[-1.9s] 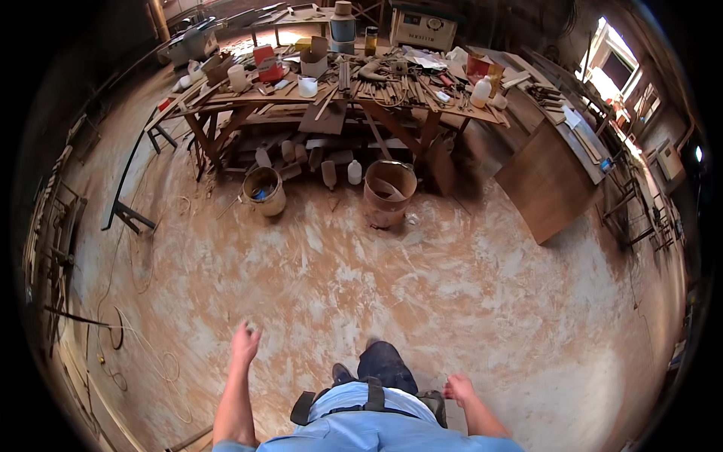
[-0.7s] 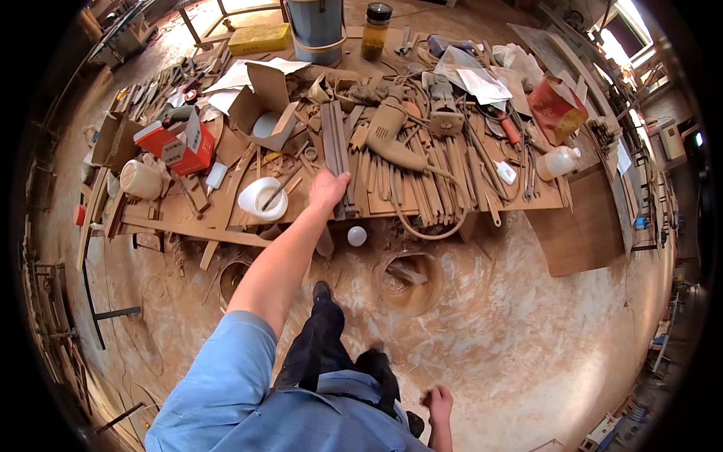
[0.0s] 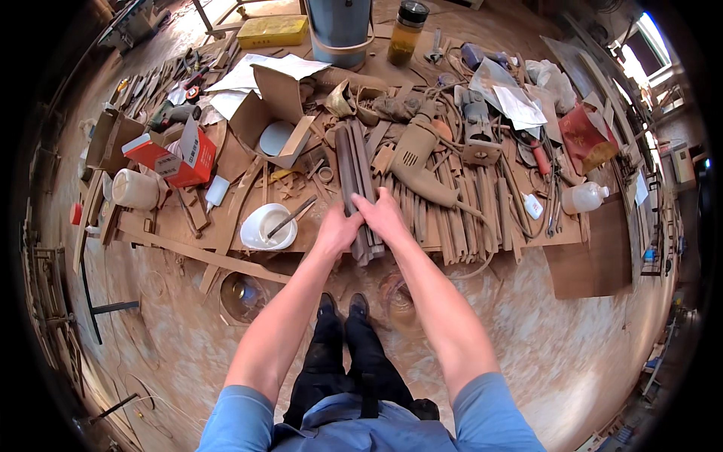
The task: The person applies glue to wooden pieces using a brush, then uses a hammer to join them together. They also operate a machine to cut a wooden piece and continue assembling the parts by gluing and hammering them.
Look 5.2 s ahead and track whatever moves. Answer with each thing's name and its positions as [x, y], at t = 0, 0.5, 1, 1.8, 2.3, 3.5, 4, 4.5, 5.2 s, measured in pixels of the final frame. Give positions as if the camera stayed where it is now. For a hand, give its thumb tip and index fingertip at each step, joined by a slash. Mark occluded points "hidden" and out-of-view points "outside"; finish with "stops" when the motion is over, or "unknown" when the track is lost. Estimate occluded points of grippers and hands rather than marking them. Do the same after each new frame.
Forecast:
dark grooved wooden rail: [349, 190] [353, 251] [312, 284] [201, 331] [211, 331] [226, 314] stops
dark grooved wooden rail: [365, 188] [422, 255] [343, 276] [212, 328] [223, 330] [239, 316] [243, 314] [245, 312] [236, 320]
long-handled glue brush: [291, 217] [291, 217] [291, 217] [291, 217] [284, 214] [304, 230] [306, 231] [309, 226] [304, 252]
left hand: [362, 215]/[354, 207] [352, 286]/[350, 268] [330, 313]/[324, 279] [233, 378]/[242, 344] [229, 377]/[251, 353] [236, 353]/[260, 333] [239, 353]/[261, 334] [241, 353]/[262, 333] [247, 358]/[241, 320]
right hand: [357, 196]/[375, 195] [404, 270]/[403, 267] [345, 295]/[341, 269] [320, 227]/[326, 219] [285, 206]/[283, 208] [338, 195]/[330, 215] [337, 196]/[330, 213] [339, 193]/[332, 210] [324, 253]/[318, 252]

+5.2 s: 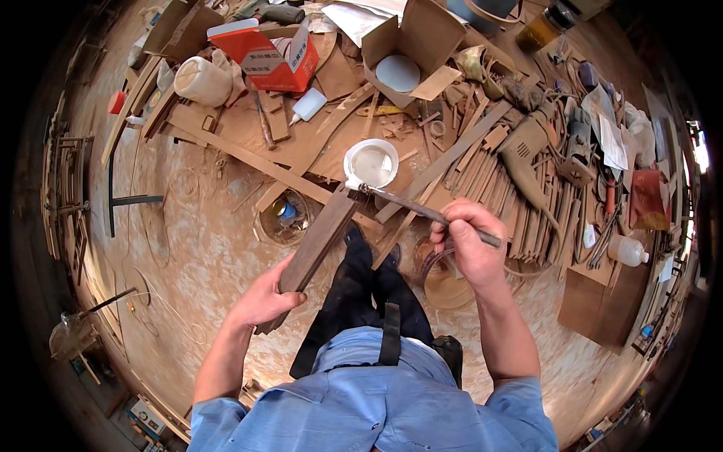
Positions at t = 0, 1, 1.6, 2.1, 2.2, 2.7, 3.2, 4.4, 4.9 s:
dark grooved wooden rail: [307, 251] [310, 231] [304, 227] [301, 230] [301, 229] [295, 232] [293, 237] [296, 247] [294, 240]
dark grooved wooden rail: [316, 261] [320, 246] [315, 244] [309, 249] [309, 249] [303, 250] [301, 255] [304, 267] [301, 260]
long-handled glue brush: [425, 211] [416, 232] [439, 217] [456, 213] [446, 214] [432, 215] [434, 211] [448, 217] [461, 219]
left hand: [304, 299]/[304, 253] [298, 288]/[286, 240] [291, 282]/[283, 236] [283, 278]/[279, 239] [283, 278]/[279, 240] [280, 277]/[278, 240] [278, 281]/[276, 245] [273, 276]/[282, 255] [267, 267]/[281, 251]
right hand: [451, 222]/[444, 218] [418, 252]/[423, 241] [463, 227]/[454, 224] [482, 225]/[477, 218] [469, 229]/[463, 221] [453, 209]/[442, 213] [460, 208]/[448, 213] [485, 207]/[474, 208] [494, 191]/[479, 206]

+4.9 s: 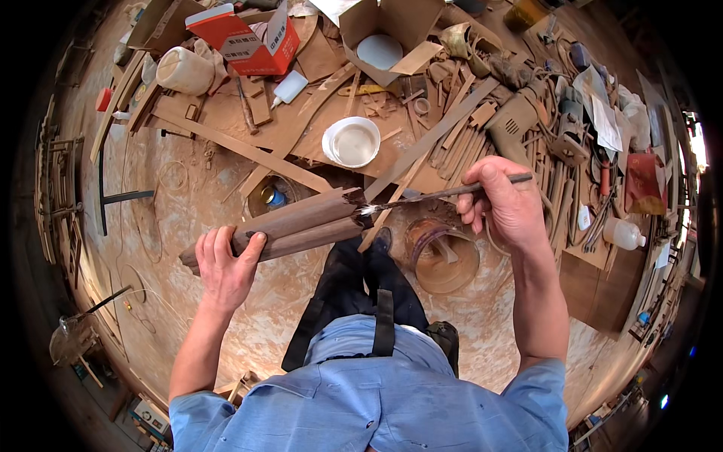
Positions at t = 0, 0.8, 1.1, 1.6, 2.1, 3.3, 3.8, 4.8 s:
dark grooved wooden rail: [275, 223] [275, 222] [274, 221] [274, 223] [214, 229] [179, 237] [175, 272] [166, 301]
dark grooved wooden rail: [282, 243] [282, 243] [283, 241] [283, 242] [221, 225] [182, 217] [176, 254] [166, 290]
long-handled glue brush: [444, 193] [437, 204] [438, 207] [432, 216] [416, 155] [355, 234] [322, 294] [256, 327]
left hand: [249, 251]/[261, 234] [250, 255]/[260, 233] [252, 256]/[260, 231] [255, 258]/[258, 233] [248, 261]/[225, 236] [162, 224]/[178, 196] [163, 265]/[176, 236] [151, 293]/[159, 276]
right hand: [478, 162]/[463, 179] [469, 183]/[457, 196] [470, 202]/[458, 204] [467, 212]/[457, 213] [426, 156]/[424, 156] [432, 200]/[407, 213] [372, 271]/[358, 279] [274, 324]/[275, 330]

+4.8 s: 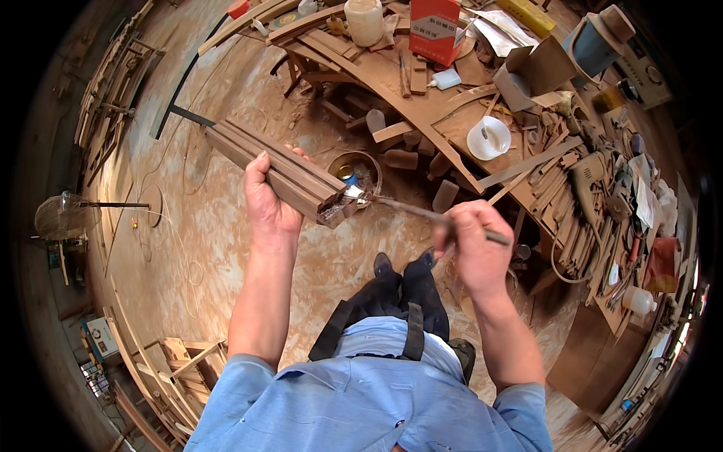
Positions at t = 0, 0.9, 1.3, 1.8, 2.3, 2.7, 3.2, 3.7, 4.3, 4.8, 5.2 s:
dark grooved wooden rail: [275, 176] [263, 188] [272, 188] [285, 189] [294, 190] [298, 189] [295, 187] [295, 185] [319, 184] stops
dark grooved wooden rail: [285, 164] [267, 179] [276, 182] [289, 183] [298, 183] [303, 180] [301, 179] [302, 176] [323, 175] stops
long-handled glue brush: [427, 215] [408, 258] [403, 264] [398, 265] [402, 253] [399, 254] [407, 248] [412, 234] [522, 147] [517, 142] [521, 153]
left hand: [265, 156]/[284, 147] [269, 166]/[271, 171] [269, 166]/[276, 167] [279, 165]/[292, 164] [283, 166]/[301, 167] [285, 167]/[305, 168] [283, 165]/[300, 167] [281, 164]/[300, 164] [297, 162]/[318, 161] [303, 169]/[323, 164] [305, 165]/[325, 164]
right hand: [457, 211]/[449, 221] [416, 273]/[424, 269] [408, 290]/[416, 278] [408, 294]/[409, 284] [411, 273]/[412, 265] [412, 277]/[413, 269] [420, 268]/[421, 260] [429, 241]/[423, 234] [533, 143]/[528, 145] [530, 129]/[523, 139] [563, 145]/[547, 151]

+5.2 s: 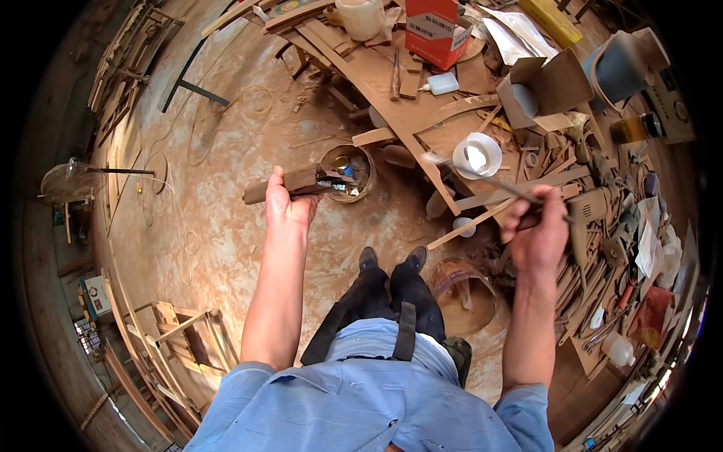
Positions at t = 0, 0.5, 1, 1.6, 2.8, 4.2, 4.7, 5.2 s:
dark grooved wooden rail: [294, 184] [286, 188] [280, 189] [282, 189] [281, 195] [275, 191] [259, 198] [240, 262]
dark grooved wooden rail: [297, 175] [291, 180] [286, 180] [288, 179] [288, 186] [284, 180] [272, 187] [250, 251]
long-handled glue brush: [499, 186] [405, 214] [380, 240] [389, 229] [402, 262] [396, 265] [521, 188] [508, 172]
left hand: [276, 167]/[299, 165] [271, 169]/[289, 168] [263, 172]/[285, 170] [263, 173]/[287, 168] [257, 173]/[280, 171] [270, 170]/[284, 166] [277, 206]/[288, 191] [259, 273]/[265, 255]
right hand: [553, 186]/[532, 190] [442, 210]/[425, 214] [387, 245]/[383, 244] [426, 236]/[410, 234] [433, 278]/[418, 271] [418, 273]/[410, 270] [541, 189]/[534, 194] [553, 175]/[540, 176]

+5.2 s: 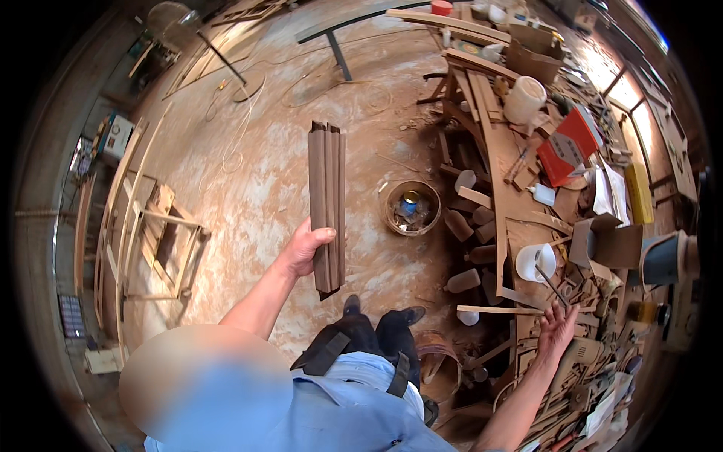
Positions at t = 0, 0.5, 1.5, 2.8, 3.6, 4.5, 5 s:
dark grooved wooden rail: [320, 210] [230, 279] [151, 361] [140, 376] [140, 396] [167, 450] outside
dark grooved wooden rail: [336, 208] [238, 275] [149, 352] [137, 374] [139, 393] [166, 447] outside
black claw hammer: hidden hidden [122, 305] [122, 305] [136, 295] [142, 320] [162, 389]
left hand: [333, 231]/[342, 221] [228, 276]/[246, 268] [150, 361]/[151, 352] [136, 370]/[138, 370] [137, 392]/[142, 394] [163, 445]/[166, 446] outside
right hand: [578, 307]/[567, 304] [480, 329]/[471, 328] [146, 351]/[154, 352] [141, 368]/[141, 366] [133, 278]/[135, 290] [141, 310]/[146, 313] [171, 388]/[170, 386]

